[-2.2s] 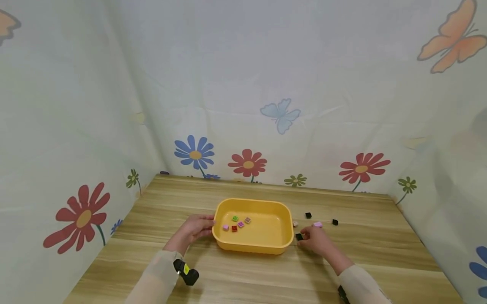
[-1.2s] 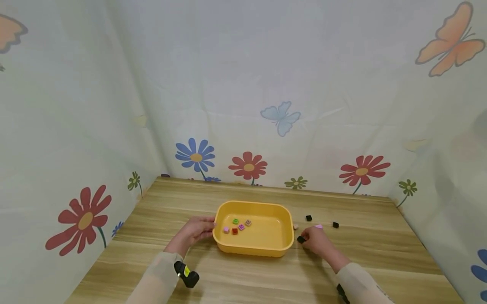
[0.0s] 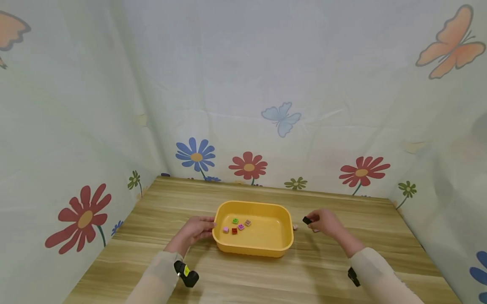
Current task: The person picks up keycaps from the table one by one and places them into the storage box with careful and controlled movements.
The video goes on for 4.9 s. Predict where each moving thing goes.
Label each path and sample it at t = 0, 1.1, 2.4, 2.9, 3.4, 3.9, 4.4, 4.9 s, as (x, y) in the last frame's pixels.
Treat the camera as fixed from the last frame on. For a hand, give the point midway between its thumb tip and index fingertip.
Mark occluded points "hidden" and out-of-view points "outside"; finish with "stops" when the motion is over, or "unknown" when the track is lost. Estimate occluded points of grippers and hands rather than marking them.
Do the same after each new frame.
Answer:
black rectangular keycap: (307, 220) (296, 191) (249, 201) (234, 208) (228, 216) (227, 217) (225, 221) (227, 223)
right hand: (301, 221) (291, 191) (245, 201) (231, 208) (225, 215) (224, 217) (223, 220) (225, 222)

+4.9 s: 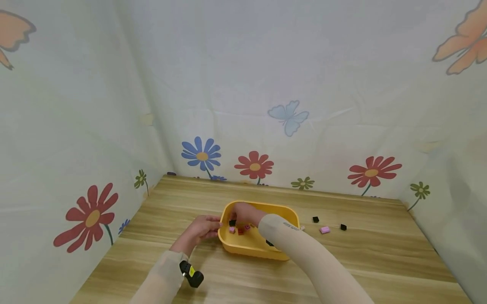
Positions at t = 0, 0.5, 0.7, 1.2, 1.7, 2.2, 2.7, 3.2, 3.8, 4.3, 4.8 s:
right hand: (230, 222) (231, 215) (233, 211) (266, 218) (301, 231) (331, 241) (345, 227) (345, 221) (340, 223) stops

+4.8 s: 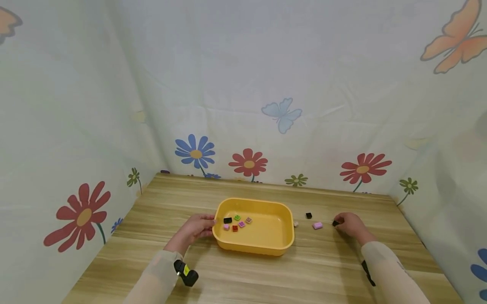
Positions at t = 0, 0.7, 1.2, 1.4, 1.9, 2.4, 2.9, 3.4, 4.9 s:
black square keycap: (336, 223) (344, 225) (337, 213) (325, 209) (305, 204) (286, 197) (261, 198) (244, 210) (230, 233)
right hand: (329, 221) (338, 223) (329, 212) (318, 209) (299, 204) (280, 197) (255, 198) (240, 210) (227, 231)

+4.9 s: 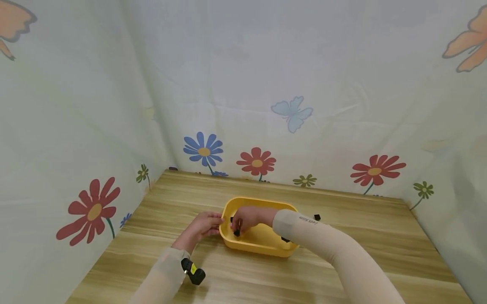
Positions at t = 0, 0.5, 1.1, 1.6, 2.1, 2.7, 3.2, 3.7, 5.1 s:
right hand: (233, 230) (232, 233) (233, 232) (238, 217) (258, 202) (291, 196) (310, 205) (325, 220) (319, 226)

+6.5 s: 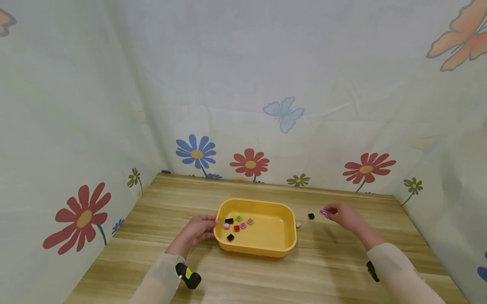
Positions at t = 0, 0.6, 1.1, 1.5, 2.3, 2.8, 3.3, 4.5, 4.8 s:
pink rectangular keycap: (324, 212) (316, 195) (298, 186) (283, 186) (255, 195) (241, 205) (232, 211) (230, 214) (229, 215)
right hand: (317, 212) (308, 195) (293, 187) (278, 187) (250, 195) (236, 205) (230, 211) stops

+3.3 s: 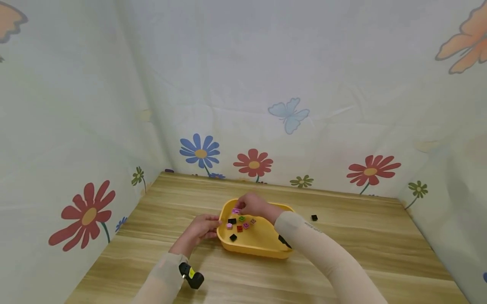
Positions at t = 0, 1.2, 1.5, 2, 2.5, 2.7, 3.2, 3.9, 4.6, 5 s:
right hand: (233, 211) (229, 213) (230, 213) (230, 215) (231, 215) (231, 214) (237, 204) (272, 196) (306, 207) (315, 215)

